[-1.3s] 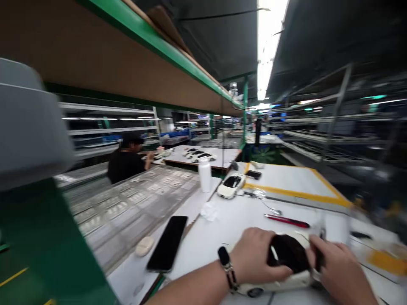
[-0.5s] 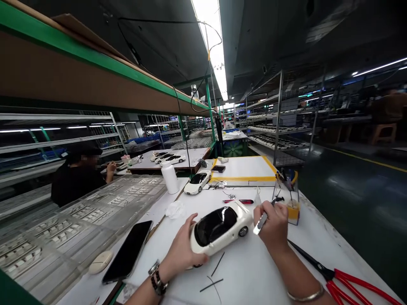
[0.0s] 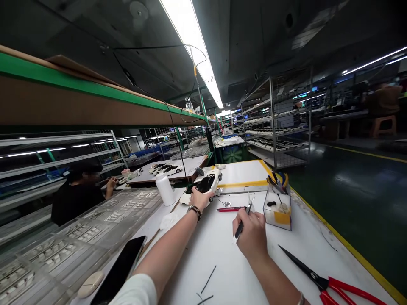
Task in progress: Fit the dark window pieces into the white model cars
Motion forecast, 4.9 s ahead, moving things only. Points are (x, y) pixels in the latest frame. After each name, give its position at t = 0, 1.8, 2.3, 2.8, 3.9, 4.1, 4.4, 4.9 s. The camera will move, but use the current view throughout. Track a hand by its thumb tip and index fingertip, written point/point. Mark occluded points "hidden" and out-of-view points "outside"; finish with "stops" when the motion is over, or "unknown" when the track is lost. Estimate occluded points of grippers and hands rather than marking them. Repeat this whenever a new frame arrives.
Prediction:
metal tweezers: (242, 225) hidden hidden (233, 231) (246, 233) (246, 234) stops

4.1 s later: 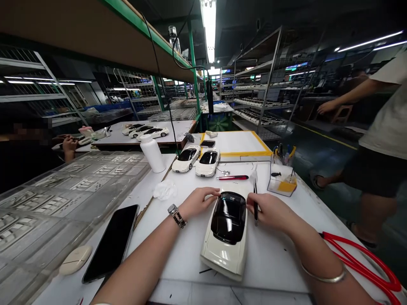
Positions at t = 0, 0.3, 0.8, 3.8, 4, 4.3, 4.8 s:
white model car: (227, 227) (228, 228) (228, 226) hidden (220, 207) (219, 210) (221, 213)
metal tweezers: (256, 202) (256, 203) (255, 204) (251, 196) (265, 188) (276, 185) (261, 186)
right hand: (252, 207)/(252, 210) (253, 206)/(253, 210) (258, 211)/(254, 212) (242, 199)/(248, 197) (260, 183)/(250, 190) (282, 174)/(263, 181) (260, 184)/(261, 187)

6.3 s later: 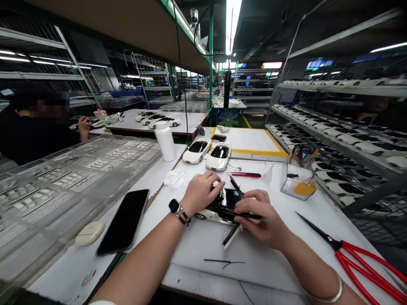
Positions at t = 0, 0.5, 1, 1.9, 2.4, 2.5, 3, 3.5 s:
white model car: (228, 208) (218, 203) (224, 207) (228, 207) (230, 205) (230, 205) (222, 203) (221, 202)
metal tweezers: (245, 215) (238, 206) (236, 191) (247, 195) (272, 179) (274, 180) (248, 168) (250, 168)
left hand: (222, 182)/(220, 185) (220, 179)/(218, 182) (220, 182)/(218, 184) (221, 212)/(221, 214) (220, 211)/(223, 213) stops
right hand: (236, 217)/(236, 215) (231, 209)/(233, 210) (228, 193)/(234, 196) (243, 189)/(249, 195) (264, 175)/(272, 181) (260, 173)/(268, 179) (241, 165)/(246, 169) (242, 165)/(247, 170)

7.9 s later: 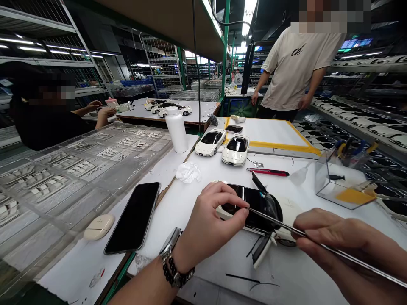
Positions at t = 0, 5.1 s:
metal tweezers: (308, 240) (352, 265)
left hand: (243, 209)/(249, 206) (241, 235)/(234, 264)
right hand: (301, 239)/(316, 248) (297, 186)/(312, 178)

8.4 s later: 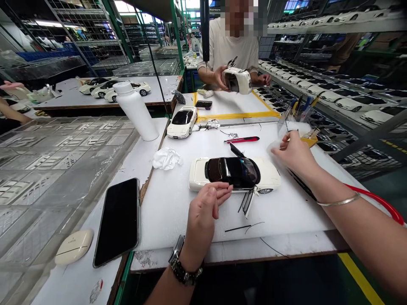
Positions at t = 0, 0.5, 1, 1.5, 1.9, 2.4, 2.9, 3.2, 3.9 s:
metal tweezers: (302, 184) (303, 187) (286, 177) (269, 167) (266, 169) (271, 177) (272, 179) (270, 177) (268, 173)
small translucent glue bottle: (284, 136) (272, 144) stops
left hand: (213, 185)/(219, 220) (217, 188)/(223, 221) (219, 192)/(229, 221) (220, 192)/(225, 223) (219, 192)/(224, 222) (227, 199)/(231, 203) stops
right hand: (274, 149)/(285, 143) (317, 173)/(317, 178) unknown

